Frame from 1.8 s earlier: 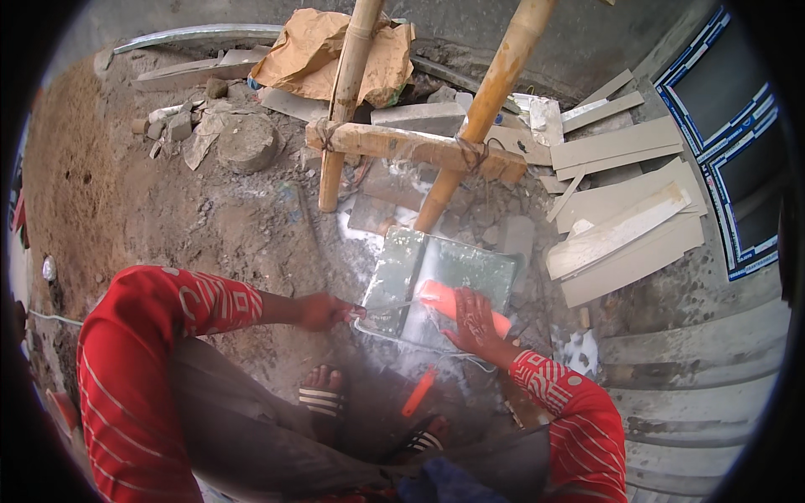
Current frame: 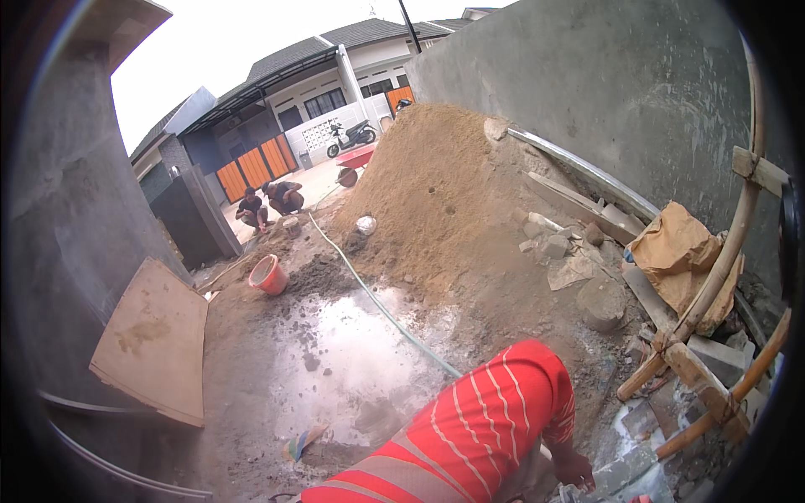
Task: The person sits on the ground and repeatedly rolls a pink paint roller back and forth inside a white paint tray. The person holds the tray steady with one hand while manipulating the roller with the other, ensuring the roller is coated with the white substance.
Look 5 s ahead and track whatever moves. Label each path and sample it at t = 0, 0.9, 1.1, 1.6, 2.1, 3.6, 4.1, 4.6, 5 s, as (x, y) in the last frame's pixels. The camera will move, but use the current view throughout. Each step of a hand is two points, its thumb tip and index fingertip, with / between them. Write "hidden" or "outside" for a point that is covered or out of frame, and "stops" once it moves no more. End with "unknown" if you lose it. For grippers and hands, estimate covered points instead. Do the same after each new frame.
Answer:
paint-stained green and white tray: (625, 475) (625, 475) (625, 475) (625, 475) (625, 475) (625, 475) (625, 475) (625, 475) (656, 493)
light green water hose: (384, 309) (568, 485) (576, 487) (367, 319) (358, 325) (562, 479) (564, 480) (561, 480) (568, 481)
left hand: (571, 493)/(581, 494) (565, 488)/(577, 492) (570, 488)/(584, 491) (573, 481)/(586, 483) (565, 492)/(577, 494) (555, 478)/(563, 483) (555, 477)/(559, 484) (553, 477)/(561, 483) (558, 478)/(566, 484)
right hand: outside/(636, 497) (642, 498)/(641, 493) (651, 497)/(636, 501) (622, 501)/(629, 497) outside/(635, 500) unknown

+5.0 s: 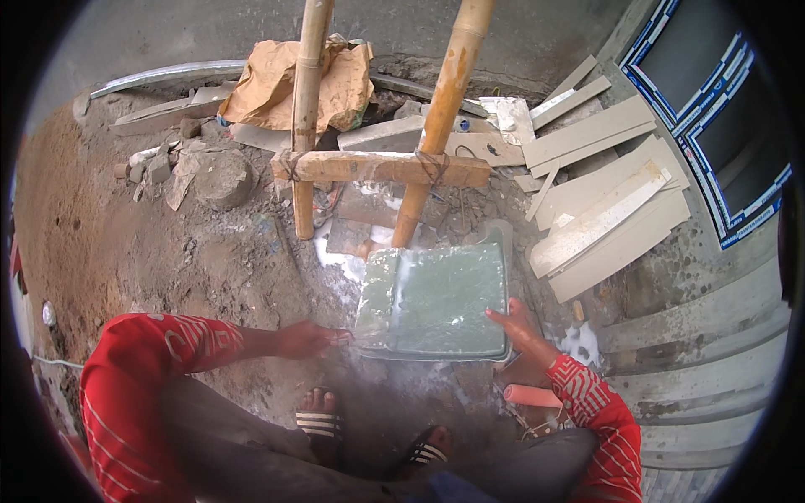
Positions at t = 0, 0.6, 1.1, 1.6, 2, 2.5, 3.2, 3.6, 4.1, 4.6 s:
paint-stained green and white tray: (433, 301) (525, 251) (470, 279) (475, 286) stops
light green water hose: (342, 336) (350, 336) (344, 341) (354, 364) (348, 379) (350, 374) (347, 352) (344, 345) (341, 340) (340, 329)
left hand: (329, 342)/(345, 338) (344, 346)/(361, 336) (336, 347)/(350, 340) (346, 369)/(359, 367) (342, 382)/(357, 381) (343, 378)/(356, 378) (338, 356)/(354, 354) (338, 351)/(350, 349) (336, 346)/(349, 345) (335, 336)/(347, 332)
right hand: (487, 312)/(494, 303) (580, 305)/(575, 278) (449, 353)/(452, 328) (522, 323)/(509, 332) (523, 316)/(508, 323) (503, 359)/(500, 362) (504, 333)/(509, 343) (508, 329)/(510, 330) (505, 333)/(505, 321) (505, 333)/(505, 322)

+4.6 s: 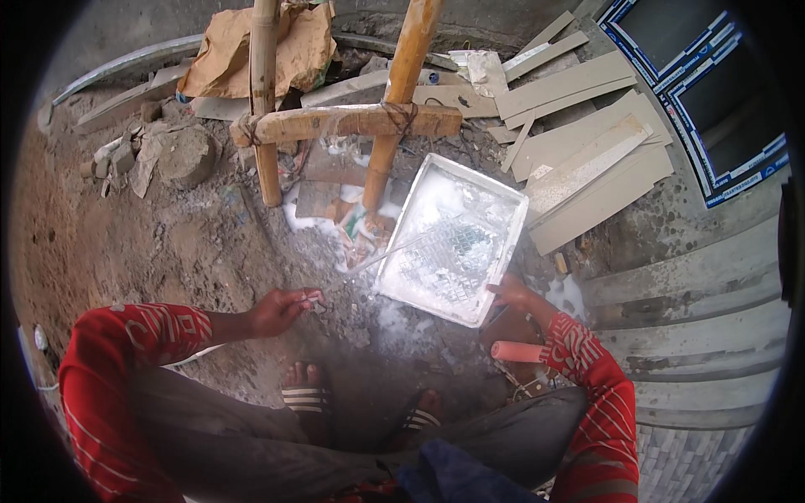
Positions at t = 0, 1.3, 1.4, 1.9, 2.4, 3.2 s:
paint-stained green and white tray: (453, 240) (486, 212) (496, 200) stops
left hand: (309, 305)/(321, 299) (307, 291)/(317, 279) (306, 293)/(316, 282) (312, 316)/(323, 308) (311, 303)/(323, 291) (303, 291)/(316, 279)
right hand: (487, 287)/(486, 276) (527, 243)/(532, 229) (532, 238)/(537, 225) (533, 242)/(537, 231) (529, 244)/(532, 234) (522, 247)/(529, 236)

